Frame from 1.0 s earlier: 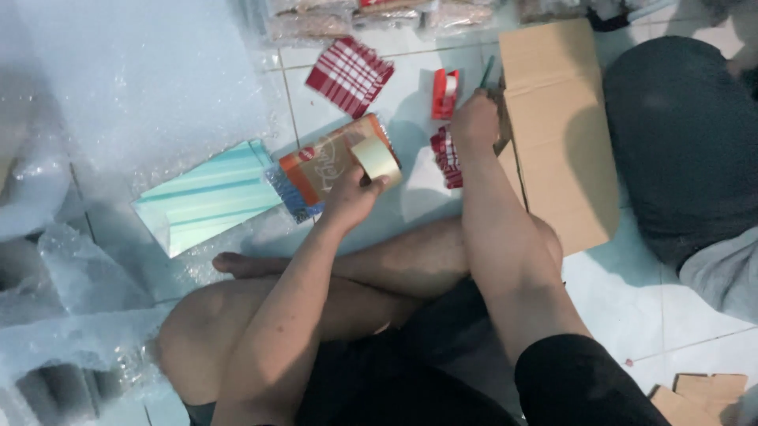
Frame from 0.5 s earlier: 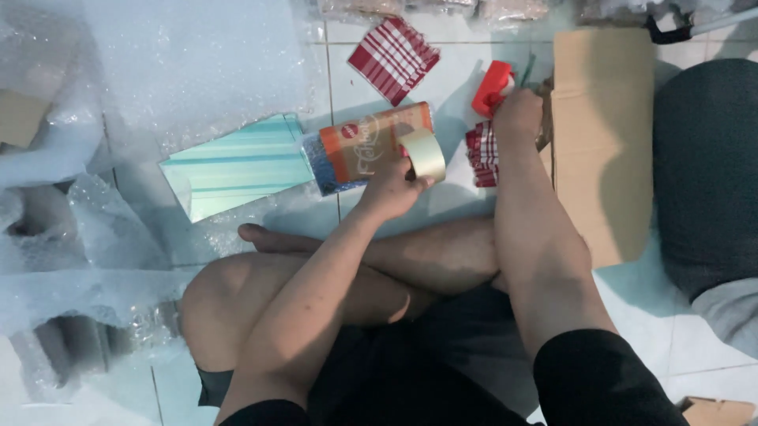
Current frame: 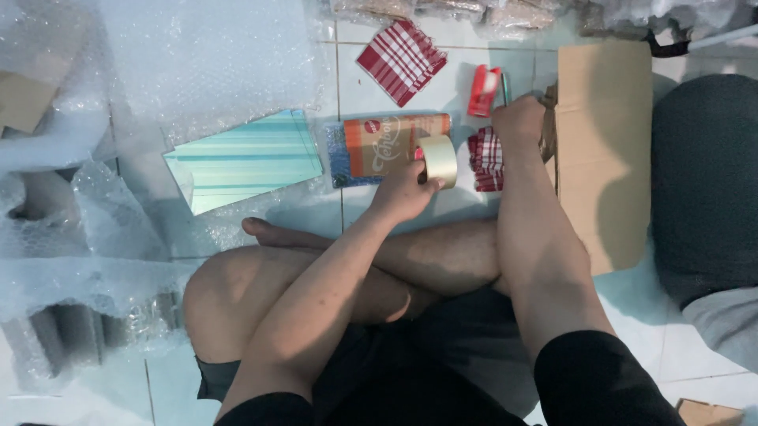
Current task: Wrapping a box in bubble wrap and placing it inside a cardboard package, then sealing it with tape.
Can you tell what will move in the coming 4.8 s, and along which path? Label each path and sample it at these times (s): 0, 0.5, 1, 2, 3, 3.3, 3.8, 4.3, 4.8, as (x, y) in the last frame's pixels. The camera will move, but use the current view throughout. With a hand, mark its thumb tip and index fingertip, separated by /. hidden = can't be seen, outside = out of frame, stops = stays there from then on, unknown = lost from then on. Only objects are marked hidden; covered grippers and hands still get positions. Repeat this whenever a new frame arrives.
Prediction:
clear packing tape roll: (436, 161) (438, 162) (431, 163) (430, 166) (434, 170) (434, 173) stops
green utility knife: (506, 90) (513, 61) (458, 120) (443, 133) (464, 107) (462, 112) (457, 104) stops
left hand: (438, 179)/(427, 185) (436, 182)/(430, 176) (436, 179)/(422, 180) (436, 185)/(404, 138) (441, 194)/(425, 148) (436, 195)/(426, 153) (429, 197)/(425, 155) (426, 200)/(425, 158) (420, 202)/(431, 164)
right hand: (507, 110)/(513, 111) (523, 92)/(519, 82) (483, 131)/(471, 149) (466, 121)/(461, 130) (487, 117)/(480, 113) (481, 125)/(475, 114) (436, 132)/(421, 120) (437, 140)/(429, 128) (436, 154)/(427, 131)

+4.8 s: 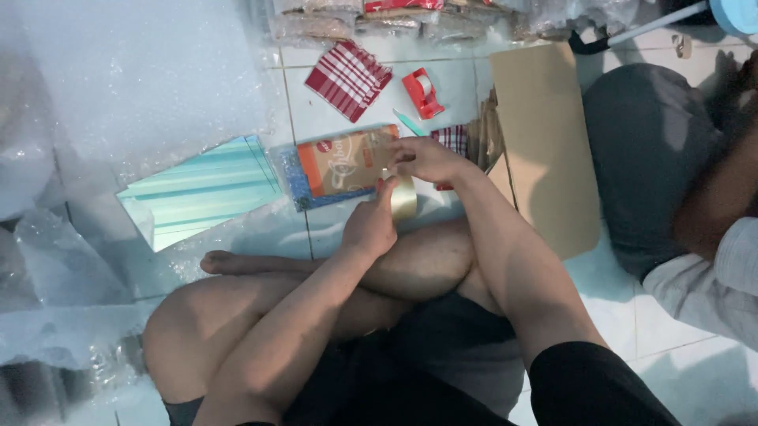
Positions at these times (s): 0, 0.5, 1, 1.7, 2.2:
clear packing tape roll: (400, 195) (396, 189) (392, 175) (418, 155) (437, 150)
orange and blue flat box: (342, 166) (342, 166) (342, 166) (359, 163) (375, 159)
left hand: (387, 222)/(393, 184) (364, 257)/(348, 246) (360, 255)/(349, 256) (330, 200)/(334, 165) (344, 182)/(344, 164)
right hand: (398, 173)/(386, 151) (394, 162)/(381, 144) (404, 149)/(392, 130) (434, 124)/(429, 101) (459, 115)/(460, 87)

